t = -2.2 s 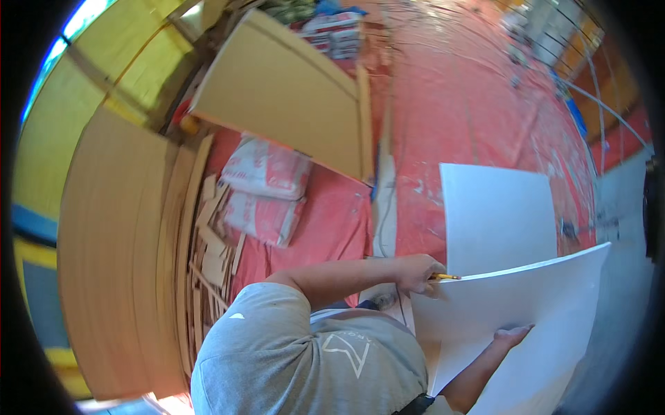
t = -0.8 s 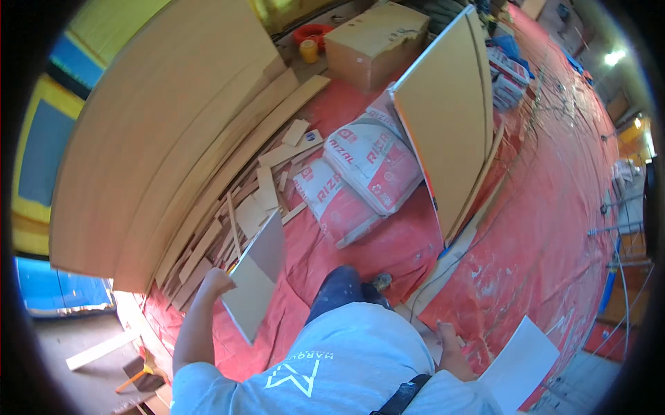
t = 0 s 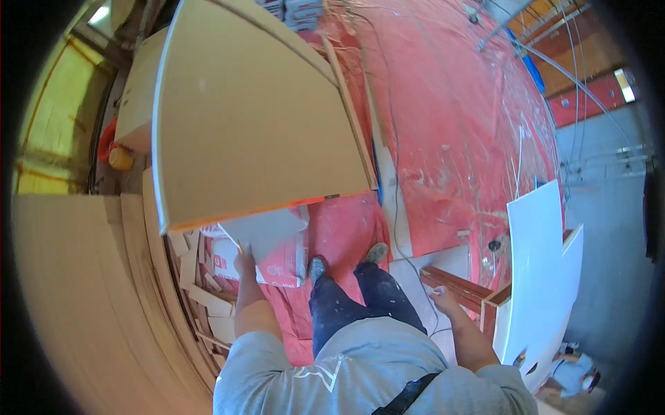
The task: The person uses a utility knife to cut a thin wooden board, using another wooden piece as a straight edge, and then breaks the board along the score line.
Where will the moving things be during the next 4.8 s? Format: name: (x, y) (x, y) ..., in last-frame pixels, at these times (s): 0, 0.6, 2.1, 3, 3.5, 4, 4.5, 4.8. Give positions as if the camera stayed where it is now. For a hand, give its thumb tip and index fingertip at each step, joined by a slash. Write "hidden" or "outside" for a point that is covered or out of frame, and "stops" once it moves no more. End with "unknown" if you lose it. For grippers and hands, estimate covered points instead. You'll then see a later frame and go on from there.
long brown plywood plank: (350, 114) (350, 114) (349, 124) (340, 187) (357, 84) (508, 139) (520, 290) (510, 301)
yellow pencil: (233, 241) hidden (352, 141) (356, 275) (369, 305) (507, 287) (494, 320) (479, 334)
left hand: (249, 247)/(247, 251) (357, 210)/(352, 210) (363, 150)/(371, 153) (344, 272)/(360, 294) (373, 307)/(389, 303) (516, 295)/(507, 284) (501, 326)/(490, 317) (486, 338)/(474, 331)
right hand: (427, 293)/(433, 291) (436, 300)/(438, 304) (434, 239)/(422, 247) (402, 198)/(373, 176) (475, 156)/(447, 155) (595, 253)/(590, 233) (530, 318)/(526, 321) (510, 326)/(506, 331)

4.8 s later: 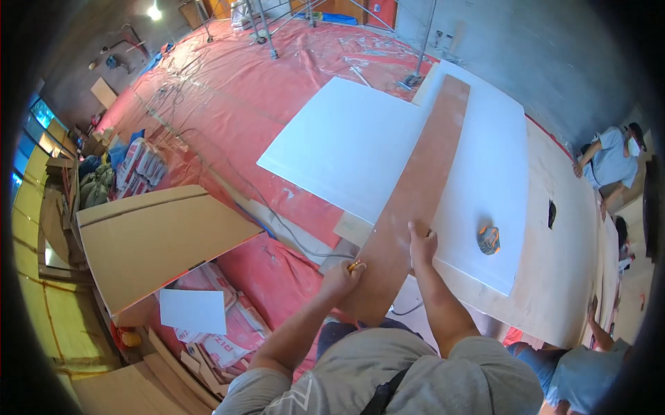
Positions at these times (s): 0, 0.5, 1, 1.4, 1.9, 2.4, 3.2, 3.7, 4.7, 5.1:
long brown plywood plank: (416, 197) (407, 204) (413, 193) (412, 194) (415, 197) (413, 201) (409, 207) (409, 208) stops
yellow pencil: (354, 267) (348, 273) (347, 281) (347, 280) (351, 286) (352, 289) (353, 292) stops
left hand: (364, 264)/(352, 268) (354, 269)/(344, 276) (354, 280)/(346, 286) (354, 279)/(347, 284) (358, 283)/(353, 286) (359, 285)/(354, 289) (361, 290)/(354, 289) stops
right hand: (409, 223)/(424, 228) (420, 211)/(443, 203) (424, 173)/(445, 163) (425, 172)/(445, 162) (428, 176)/(447, 164) (430, 178)/(449, 165) (406, 156)/(438, 146) (411, 157)/(438, 148) stops

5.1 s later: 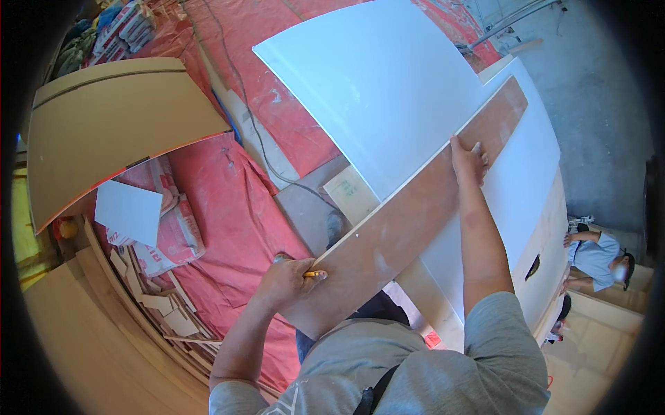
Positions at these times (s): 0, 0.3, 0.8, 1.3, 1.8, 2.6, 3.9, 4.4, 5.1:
right hand: (451, 138)/(482, 144) (451, 138)/(482, 144) (450, 138)/(482, 146) (450, 138)/(482, 145) (461, 136)/(479, 142) (456, 133)/(480, 141) (463, 125)/(490, 133) stops

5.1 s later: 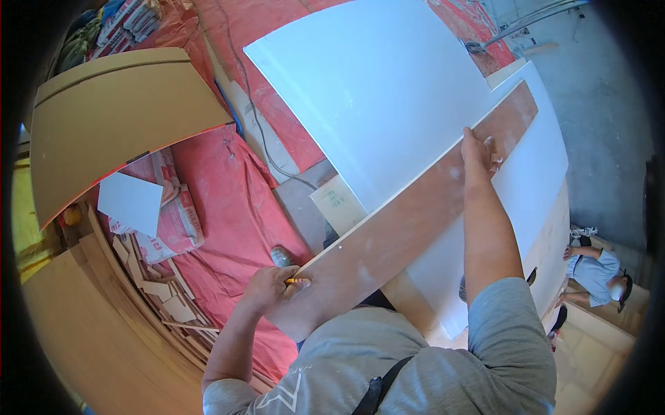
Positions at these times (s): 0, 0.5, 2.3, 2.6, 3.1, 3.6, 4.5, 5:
long brown plywood plank: (425, 207) (426, 208) (444, 179) (454, 168) (465, 157) (468, 163) (426, 194) (440, 178)
yellow pencil: (293, 280) (292, 281) (451, 101) (480, 94) (492, 89) (498, 98) (364, 207) (461, 100)
left hand: (307, 283)/(302, 278) (308, 282)/(303, 278) (455, 110)/(447, 111) (484, 97)/(481, 96) (495, 93)/(488, 92) (493, 99)/(487, 101) (366, 213)/(360, 210) (465, 104)/(459, 102)
right hand: (466, 131)/(493, 139) (467, 129)/(494, 140) (479, 138)/(489, 142) (475, 138)/(487, 141) (467, 139)/(482, 144) (472, 139)/(487, 144) stops

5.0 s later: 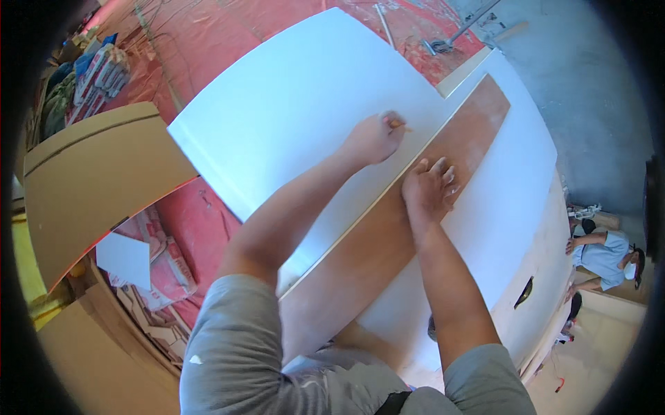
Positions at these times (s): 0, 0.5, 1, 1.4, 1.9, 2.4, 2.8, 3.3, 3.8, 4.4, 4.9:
long brown plywood plank: (393, 216) (420, 193) (396, 217) (382, 237) (375, 245) (317, 254) (237, 252) (217, 179) (241, 85) (294, 35) (334, 59)
yellow pencil: (399, 126) (448, 102) (378, 186) (296, 278) (246, 314) (164, 283) (93, 220) (109, 104) (175, 21) (233, 5) (268, 1)
left hand: (402, 129)/(398, 127) (449, 104)/(444, 108) (420, 145)/(413, 147) (291, 284)/(293, 280) (263, 315)/(261, 315) (187, 295)/(183, 294) (112, 243)/(106, 239) (114, 130)/(112, 127) (171, 35)/(170, 37) outside (263, 1)/(260, 5)
right hand: (426, 162)/(447, 161) (423, 167)/(444, 167) (426, 163)/(448, 162) (428, 159)/(449, 158) (410, 156)/(450, 154) (417, 149)/(457, 161) (432, 189)/(458, 208) (397, 176)/(424, 222) (360, 111)/(381, 158) (375, 52)/(390, 90) (413, 94)/(427, 131)

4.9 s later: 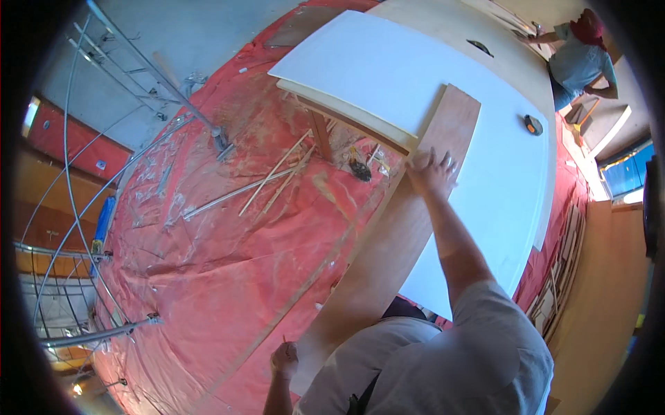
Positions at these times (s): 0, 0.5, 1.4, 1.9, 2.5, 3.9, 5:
long brown plywood plank: (390, 244) (387, 241) (390, 232) (393, 237) (399, 221) (404, 208) (351, 222)
yellow pencil: (285, 341) (282, 337) (297, 324) (284, 308) (398, 120) (409, 122) (277, 302)
left hand: (291, 345)/(292, 347) (287, 342)/(289, 344) (304, 332)/(305, 331) (289, 317)/(290, 314) (403, 121)/(399, 125) (415, 121)/(412, 123) (286, 296)/(291, 304)
right hand: (405, 165)/(434, 151) (406, 155)/(431, 143) (404, 158)/(429, 145) (404, 156)/(428, 144) (404, 157)/(428, 147) (400, 160)/(424, 149) (474, 257)/(485, 248)

